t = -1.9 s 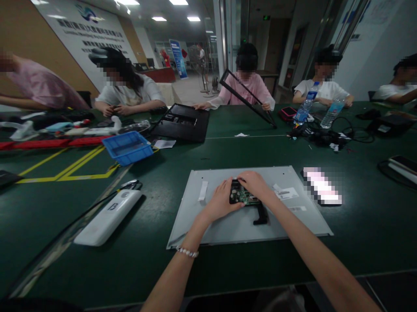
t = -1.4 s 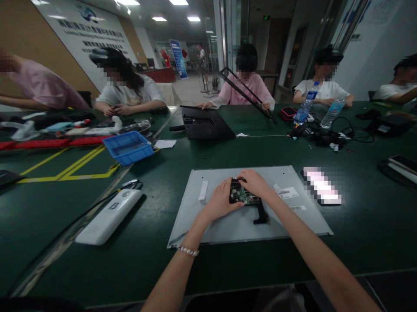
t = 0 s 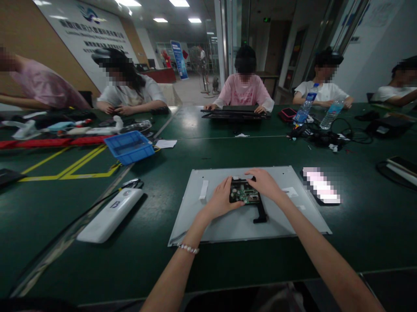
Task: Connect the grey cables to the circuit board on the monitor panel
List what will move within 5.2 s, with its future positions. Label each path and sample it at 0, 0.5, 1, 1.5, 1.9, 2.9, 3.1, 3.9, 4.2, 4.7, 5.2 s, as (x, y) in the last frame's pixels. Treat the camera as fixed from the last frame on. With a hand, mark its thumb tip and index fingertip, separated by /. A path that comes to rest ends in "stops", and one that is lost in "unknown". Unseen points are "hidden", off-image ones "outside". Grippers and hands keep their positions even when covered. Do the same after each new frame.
long white tape strip: (204, 190) (204, 190) (204, 190) (204, 190) (204, 190) (204, 190) (204, 190) (204, 187) (204, 186) (209, 185) (213, 206)
short white tape strip: (277, 188) (278, 190) (271, 187) (262, 194) (261, 193) (261, 193) (261, 193) (264, 193) stops
left hand: (243, 203)/(233, 176) (251, 204)/(251, 182) (254, 204)/(257, 187) (259, 207)/(264, 194) (259, 206)/(263, 198) (258, 205)/(264, 197) (257, 205)/(264, 197) (216, 180)/(222, 172) (204, 187)/(209, 178) (201, 179)/(202, 179) (210, 195)/(212, 197)
right hand: (250, 179)/(245, 175) (279, 189)/(277, 185) (274, 188)/(270, 187) (265, 194)/(264, 194) (263, 194)/(262, 193) (265, 193)/(264, 193) (266, 194)/(263, 192) (270, 190)/(265, 190) (269, 191)/(265, 191) (270, 190)/(266, 189) (246, 205)/(236, 196)

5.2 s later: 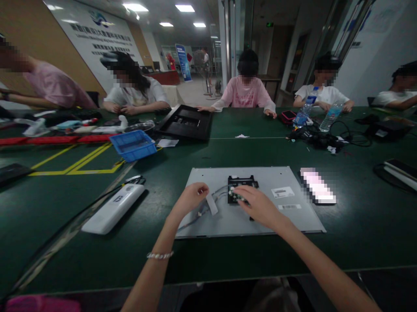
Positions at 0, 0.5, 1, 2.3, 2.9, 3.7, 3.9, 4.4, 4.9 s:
long white tape strip: (211, 203) (211, 204) (212, 204) (211, 204) (211, 203) (211, 205) (212, 204) (205, 192) (205, 188)
short white tape strip: (260, 193) (259, 196) (259, 196) (259, 196) (259, 196) (259, 194) (259, 193) (270, 189) (270, 189)
left hand: (208, 192)/(210, 194) (207, 194)/(210, 192) (209, 202)/(214, 198) (209, 210)/(209, 194) (209, 206)/(209, 197) (205, 198)/(209, 190) (206, 196)/(211, 195) (204, 185)/(207, 182) (234, 179)/(235, 181)
right hand: (242, 202)/(233, 192) (216, 224)/(215, 218) (215, 226)/(215, 218) (217, 229)/(218, 230) (217, 229)/(217, 231) (261, 198)/(259, 194) (263, 195)/(261, 194) (273, 187)/(270, 185) (273, 187)/(269, 186)

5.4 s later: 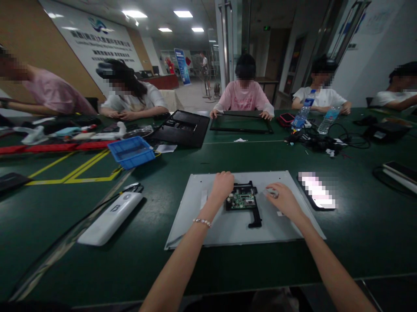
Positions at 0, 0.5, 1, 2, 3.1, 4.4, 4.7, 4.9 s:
left hand: (232, 179)/(232, 183) (210, 197)/(209, 186) (208, 203)/(212, 193) (215, 203)/(218, 191) (236, 209)/(233, 181) stops
right hand: (269, 194)/(266, 190) (269, 194)/(266, 188) (269, 194)/(265, 190) (260, 201)/(255, 193) (251, 203)/(247, 198) (236, 182)/(238, 185) stops

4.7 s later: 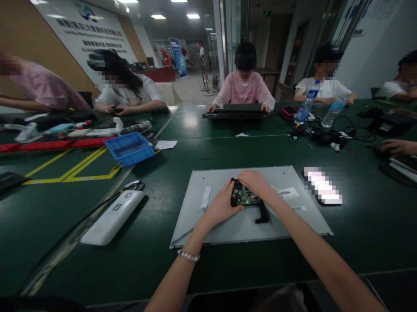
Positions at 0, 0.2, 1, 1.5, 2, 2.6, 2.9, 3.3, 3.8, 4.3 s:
short white tape strip: hidden hidden hidden (273, 189) (274, 191) (264, 193) stops
left hand: (241, 207)/(236, 180) (241, 207)/(237, 180) (242, 207)/(237, 178) (251, 209)/(258, 194) (249, 206)/(258, 195) (255, 207)/(259, 191) (261, 207)/(265, 197) (260, 206)/(263, 198) (259, 205)/(264, 197) (260, 205)/(263, 193)
right hand: (240, 180)/(241, 182) (240, 180)/(240, 182) (261, 179)/(258, 175) (278, 189)/(275, 186) (276, 190)/(272, 188) (267, 194)/(262, 188) (267, 194)/(262, 188) (267, 196)/(262, 194) (269, 198)/(264, 197) (269, 196)/(266, 197)

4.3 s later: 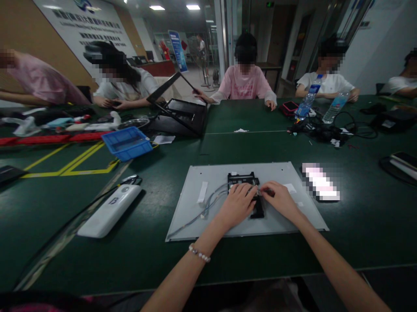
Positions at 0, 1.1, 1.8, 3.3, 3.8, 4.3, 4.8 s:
long white tape strip: (203, 192) (203, 192) (202, 192) (212, 202) (213, 199) (213, 202) (214, 203)
grey cable bundle: (209, 202) (209, 202) (209, 202) (202, 212) stops
left hand: (255, 201)/(259, 189) (254, 201)/(259, 188) (205, 187)/(210, 181) (212, 197)/(215, 196) (210, 199)/(212, 196) (212, 200)/(212, 196) (209, 197)/(211, 196)
right hand: (265, 193)/(261, 193) (265, 194)/(262, 195) (266, 192)/(261, 192) (221, 212)/(218, 212) (219, 212)/(216, 211) (212, 236)/(213, 214) (213, 234)/(215, 219)

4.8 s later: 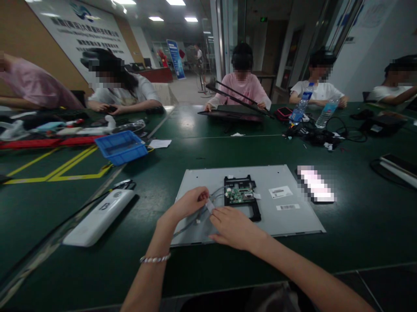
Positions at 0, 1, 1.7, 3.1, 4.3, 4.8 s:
long white tape strip: (210, 206) (211, 205) (204, 191) stops
short white tape strip: (257, 196) (259, 194) (269, 190) (270, 189) hidden (267, 189)
grey cable bundle: (201, 213) (215, 199) (215, 199) (215, 199) hidden hidden
left hand: (205, 201)/(208, 199) (216, 207)/(217, 204) (203, 204)/(206, 205) (252, 176)/(251, 172) (234, 204)/(229, 172) (234, 204)/(228, 172)
right hand: (210, 239)/(212, 223) (263, 196)/(258, 190) (273, 189)/(272, 189) (274, 186)/(270, 186) (241, 174)/(238, 175) (235, 178)/(232, 180)

